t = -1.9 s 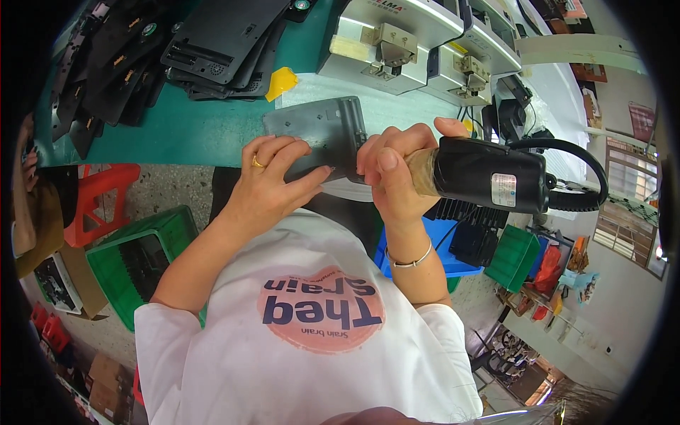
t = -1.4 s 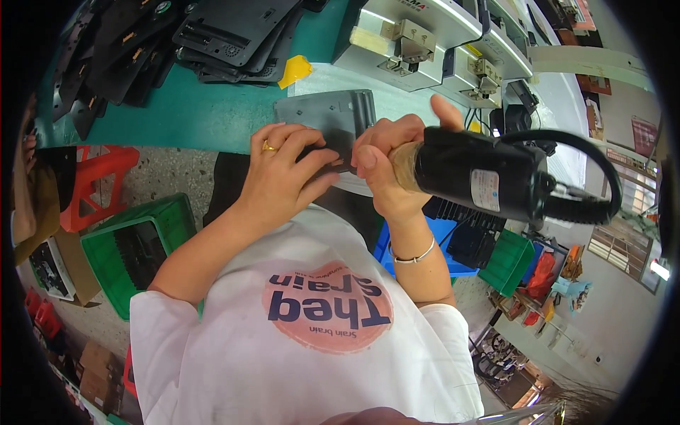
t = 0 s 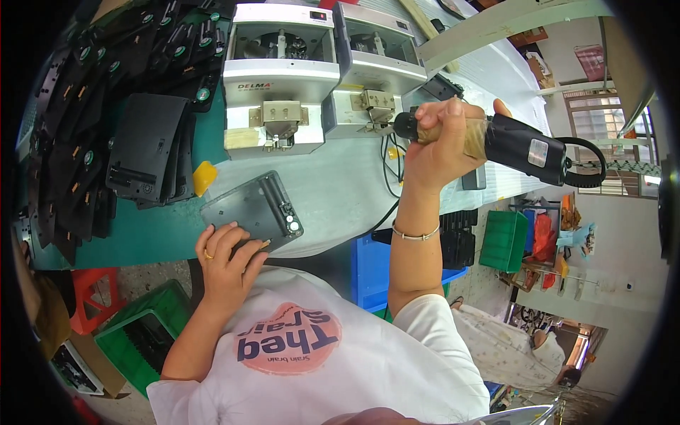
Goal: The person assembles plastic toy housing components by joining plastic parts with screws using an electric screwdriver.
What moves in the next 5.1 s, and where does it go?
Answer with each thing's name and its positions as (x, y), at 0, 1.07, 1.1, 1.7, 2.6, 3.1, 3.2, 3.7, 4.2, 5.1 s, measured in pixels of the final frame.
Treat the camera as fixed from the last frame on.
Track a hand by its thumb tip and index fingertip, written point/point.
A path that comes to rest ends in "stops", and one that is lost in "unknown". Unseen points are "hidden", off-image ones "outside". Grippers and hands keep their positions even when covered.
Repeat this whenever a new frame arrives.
black electric screwdriver: (491, 138) (470, 127) (471, 144) (342, 235) (317, 228) (316, 249) (317, 247) (307, 253) (431, 232) (458, 215)
black plastic housing plate: (253, 212) (251, 213) (254, 212) (252, 210) (253, 207) (254, 207) (255, 208) (251, 208) (252, 223) (153, 150)
left hand: (262, 257)/(258, 247) (264, 255)/(251, 234) (265, 252)/(251, 230) (268, 252)/(254, 235) (268, 250)/(255, 235) (271, 249)/(257, 234) (270, 249)/(257, 233) (268, 251)/(255, 228) (266, 261)/(244, 211) (178, 164)/(130, 119)
right hand: (452, 101)/(500, 100) (423, 107)/(461, 77) (430, 122)/(468, 88) (272, 233)/(312, 182) (242, 235)/(282, 171) (242, 242)/(275, 207) (243, 240)/(275, 203) (240, 249)/(264, 221) (388, 213)/(440, 178) (432, 193)/(460, 181)

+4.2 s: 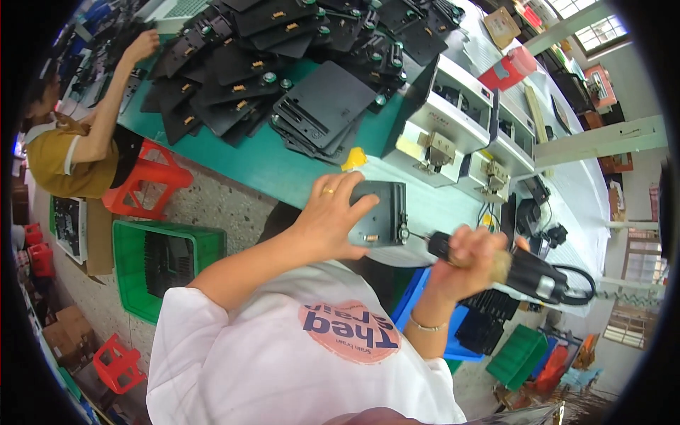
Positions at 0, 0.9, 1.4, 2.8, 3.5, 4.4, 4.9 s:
black electric screwdriver: (508, 268) (517, 281) (510, 317) (514, 313) (508, 287) (531, 260) (530, 190)
black plastic housing plate: (370, 212) (323, 109) stops
black plastic housing plate: hidden hidden hidden hidden outside (257, 5) (293, 41)
left hand: (360, 248)/(375, 199) (353, 133)/(343, 77) (504, 218)/(517, 225) (438, 146)/(477, 111) (246, 27)/outside (246, 3)/outside (268, 98)/(267, 12)
right hand: (489, 241)/(525, 234) (508, 253)/(528, 256) (501, 289)/(520, 293) (496, 289)/(518, 287) (489, 266)/(516, 258) (518, 236)/(546, 225) (491, 152)/(533, 149)

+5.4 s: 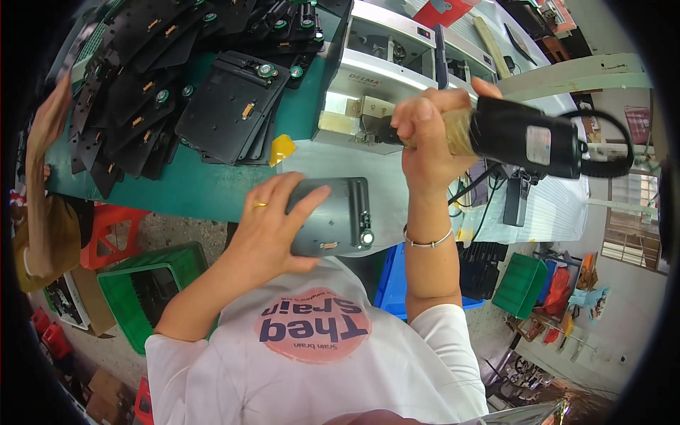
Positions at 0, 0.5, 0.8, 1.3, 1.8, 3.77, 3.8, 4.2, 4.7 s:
black electric screwdriver: (491, 131) (501, 166) (480, 211) (473, 212) (461, 211) (496, 213) (495, 220) (472, 242) (458, 247)
black plastic housing plate: (324, 216) (330, 196) (331, 192) stops
left hand: (310, 259)/(327, 191) (318, 236)/(329, 185) (352, 252)/(370, 231) (353, 243)/(370, 225) (351, 232)/(369, 221) (354, 231)/(366, 208) (354, 231)/(366, 207) (354, 230)/(369, 212) (355, 231)/(369, 215)
right hand: (420, 101)/(476, 75) (442, 143)/(491, 103) (428, 195)/(473, 163) (424, 196)/(465, 165) (392, 194)/(453, 159) (450, 184)/(501, 149) (455, 202)/(507, 167) (429, 222)/(478, 195) (404, 224)/(461, 197)

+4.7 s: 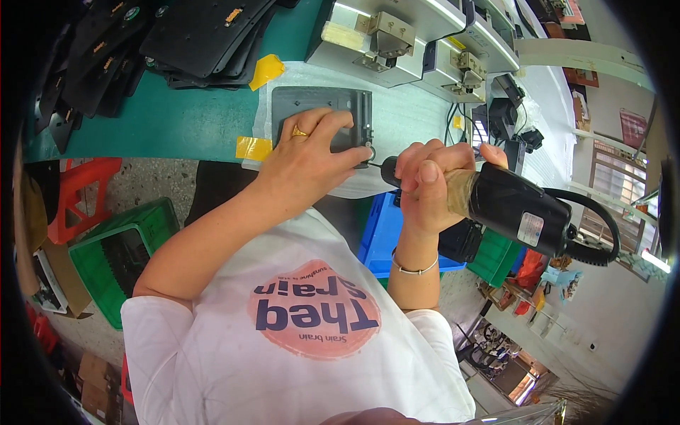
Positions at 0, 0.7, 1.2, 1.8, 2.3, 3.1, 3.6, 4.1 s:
black electric screwdriver: (483, 198) (486, 182) (488, 188) (560, 143) (555, 134) (555, 140) (478, 172) (467, 166)
left hand: (347, 175)/(366, 156) (342, 176)/(362, 158) (343, 175)/(366, 155) (336, 177)/(359, 160) (334, 177)/(357, 159) (322, 174)/(339, 130) (303, 184)/(320, 164) (299, 182)/(320, 164)
right hand: (421, 164)/(488, 141) (423, 140)/(480, 132) (421, 144)/(478, 147) (547, 98)/(572, 113) (535, 89)/(566, 106) (526, 102)/(560, 103) (401, 145)/(459, 116) (383, 138)/(442, 105)

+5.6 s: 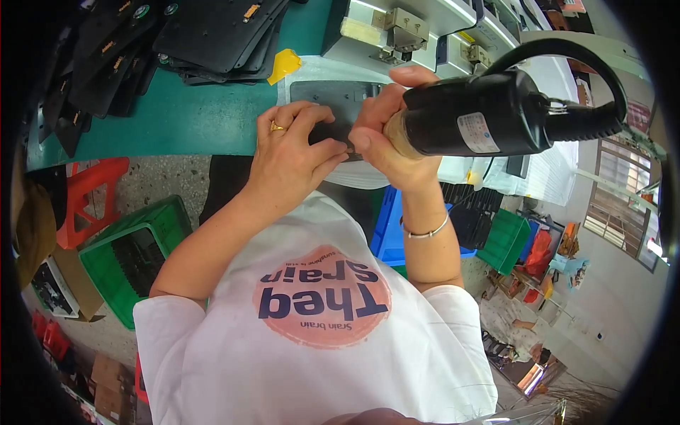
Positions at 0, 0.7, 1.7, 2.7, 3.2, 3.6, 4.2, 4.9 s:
black electric screwdriver: (446, 119) (446, 190) (504, 148) (559, 121) (564, 105) (497, 158) (470, 153) (456, 165)
left hand: (337, 157)/(334, 153) (336, 161)/(335, 154) (331, 163)/(332, 154) (329, 166)/(332, 150) (326, 170)/(330, 143) (332, 166)/(336, 133) stops
right hand: (349, 137)/(375, 81) (368, 142)/(424, 134) (453, 120)/(496, 94) (539, 78)/(569, 91) (538, 69)/(564, 72) (422, 133)/(482, 100) (385, 130)/(447, 96) (365, 139)/(435, 105)

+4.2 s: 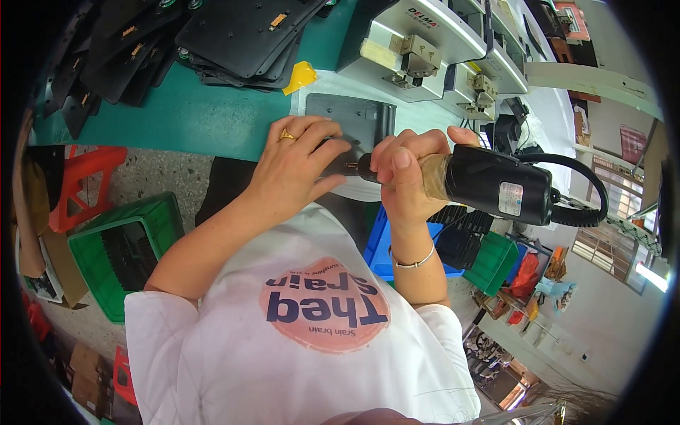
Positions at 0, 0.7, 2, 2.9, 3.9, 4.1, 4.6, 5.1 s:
black electric screwdriver: (471, 178) (457, 189) (500, 186) (489, 170) (490, 173) (489, 173) (492, 175) (495, 177)
black plastic housing plate: (348, 132) (349, 131) (360, 133) (381, 115) outside (255, 1) stops
left hand: (333, 182)/(343, 148) (336, 182)/(345, 150) (313, 171)/(324, 150) (336, 121)/(339, 106) outside (329, 16)/outside outside (227, 69)/(178, 37)
right hand: (394, 151)/(454, 124) (374, 158)/(442, 132) (484, 156)/(508, 154) (464, 145)/(491, 142) (466, 147)/(492, 143) (465, 148)/(492, 144) (470, 150)/(497, 144) (473, 150)/(499, 145)

